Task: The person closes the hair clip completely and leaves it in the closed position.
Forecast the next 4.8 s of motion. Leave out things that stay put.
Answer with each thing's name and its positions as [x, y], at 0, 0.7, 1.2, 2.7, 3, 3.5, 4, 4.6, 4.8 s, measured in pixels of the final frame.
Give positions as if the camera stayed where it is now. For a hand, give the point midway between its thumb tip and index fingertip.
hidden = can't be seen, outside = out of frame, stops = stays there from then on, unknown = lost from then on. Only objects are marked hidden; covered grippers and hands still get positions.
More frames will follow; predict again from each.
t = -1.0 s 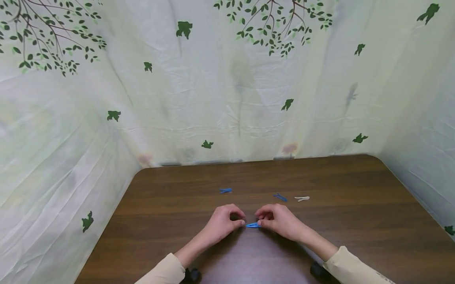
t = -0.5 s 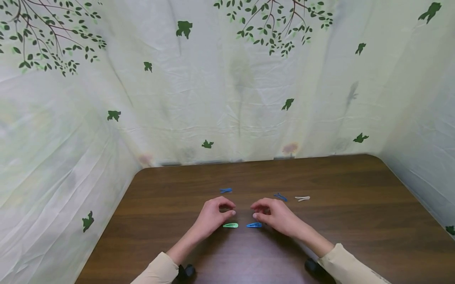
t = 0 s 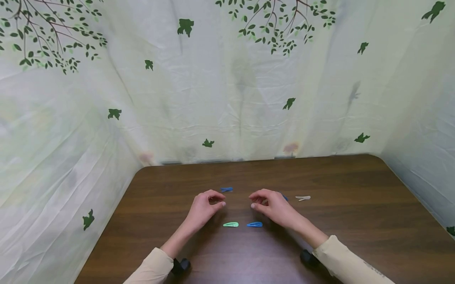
left hand: [219, 201] [209, 195] [206, 192] [209, 189] stops
right hand: [244, 202] [239, 194] [237, 191] [224, 187] stops

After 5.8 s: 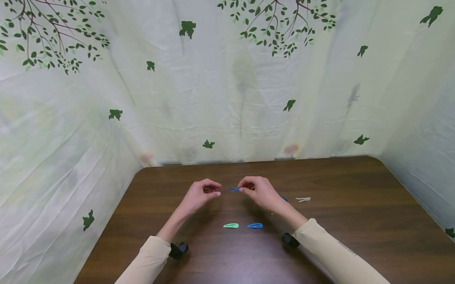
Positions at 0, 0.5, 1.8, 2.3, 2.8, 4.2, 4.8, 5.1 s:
blue snap hair clip: [235, 189] [240, 191] [252, 202] [252, 207] [252, 208] [254, 206] [254, 202] [254, 202]
left hand: [214, 190] [221, 192] [237, 203] [242, 210] [242, 210] [243, 208] stops
right hand: [233, 189] [236, 191] [250, 203] [250, 209] [250, 208] [251, 206] stops

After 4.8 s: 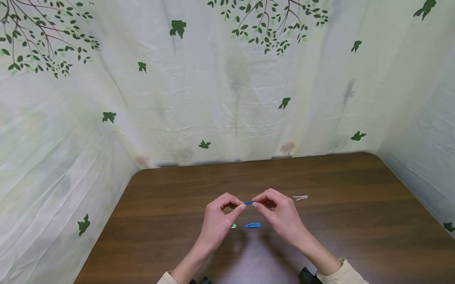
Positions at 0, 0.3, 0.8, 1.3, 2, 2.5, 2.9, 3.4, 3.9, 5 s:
blue snap hair clip: [249, 203] [249, 203] [255, 204] [261, 208] [267, 213] [268, 216] [270, 218] [271, 220] [273, 223] [273, 224]
left hand: [238, 206] [239, 205] [245, 206] [250, 212] [255, 217] [256, 219] [258, 221] [259, 222] [261, 224] [260, 219]
right hand: [246, 204] [248, 203] [253, 205] [258, 208] [264, 213] [265, 217] [266, 219] [268, 221] [270, 223] [273, 216]

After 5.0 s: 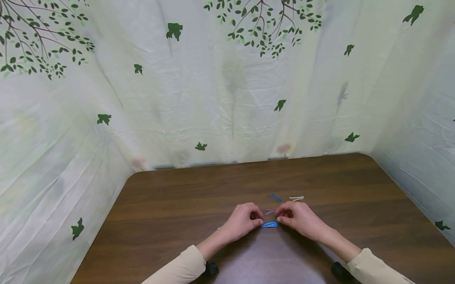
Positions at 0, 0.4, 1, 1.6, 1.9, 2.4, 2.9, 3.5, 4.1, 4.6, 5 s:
pink snap hair clip: [271, 211] [271, 211] [271, 207] [270, 208] [270, 210] [269, 210] [264, 205] [258, 200] [252, 200] [248, 206] [246, 209]
left hand: [257, 220] [254, 216] [253, 212] [251, 209] [252, 210] [249, 209] [244, 206] [236, 203] [230, 205] [235, 209] [238, 212]
right hand: [270, 217] [271, 212] [268, 209] [266, 209] [267, 210] [265, 210] [260, 206] [254, 200] [250, 201] [248, 207] [246, 210]

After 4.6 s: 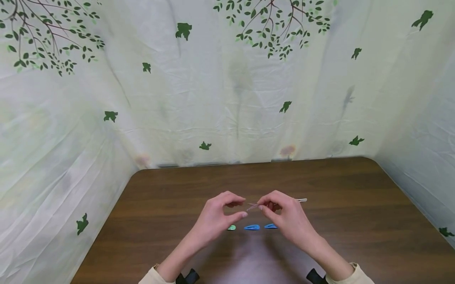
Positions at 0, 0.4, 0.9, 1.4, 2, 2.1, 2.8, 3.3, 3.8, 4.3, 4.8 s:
pink snap hair clip: [254, 206] [252, 209] [249, 209] [250, 212] [250, 213] [249, 214] [248, 216] [244, 219] [239, 224] [233, 234] [229, 238]
left hand: [240, 208] [243, 212] [240, 211] [240, 213] [240, 216] [240, 217] [235, 217] [232, 221] [227, 225] [219, 235] [216, 239]
right hand: [252, 207] [251, 210] [247, 212] [248, 213] [247, 213] [247, 213] [244, 218] [241, 222] [236, 226] [231, 236] [227, 240]

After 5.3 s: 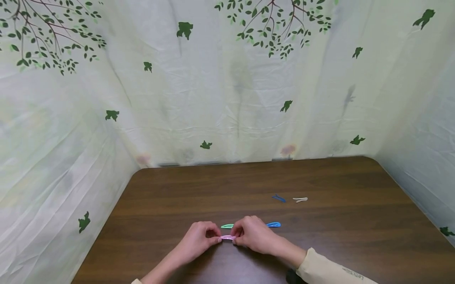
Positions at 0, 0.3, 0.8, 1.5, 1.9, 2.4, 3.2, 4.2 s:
left hand: [215, 239] [215, 239] [216, 241] [216, 234] [221, 223] [229, 211] [242, 203] [255, 195]
right hand: [226, 240] [226, 240] [227, 241] [232, 231] [242, 223] [257, 213] [276, 201] [275, 198]

